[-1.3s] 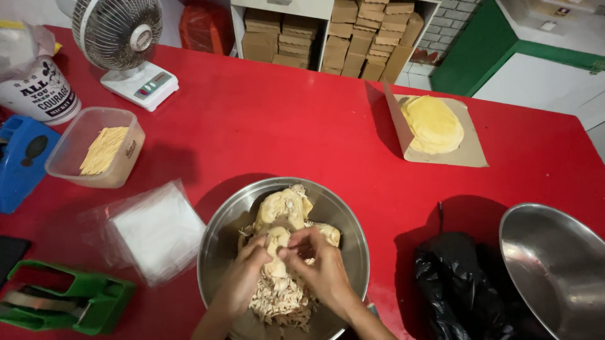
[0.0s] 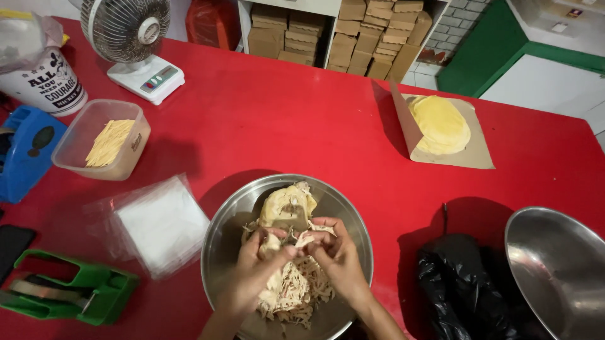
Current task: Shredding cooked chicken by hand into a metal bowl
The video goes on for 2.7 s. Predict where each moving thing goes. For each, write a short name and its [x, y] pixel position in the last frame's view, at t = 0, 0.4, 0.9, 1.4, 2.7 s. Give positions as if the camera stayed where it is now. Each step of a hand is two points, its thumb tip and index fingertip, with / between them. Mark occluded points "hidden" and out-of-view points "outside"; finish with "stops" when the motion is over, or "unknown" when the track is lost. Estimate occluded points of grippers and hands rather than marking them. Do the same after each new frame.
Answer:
left hand: [292, 251]/[287, 236] [298, 257]/[294, 246] [292, 253]/[290, 252] [293, 256]/[290, 256] [270, 235]/[247, 227]
right hand: [310, 247]/[312, 224] [302, 253]/[312, 233] [306, 243]/[296, 239] [311, 243]/[307, 236] [289, 263]/[291, 252]

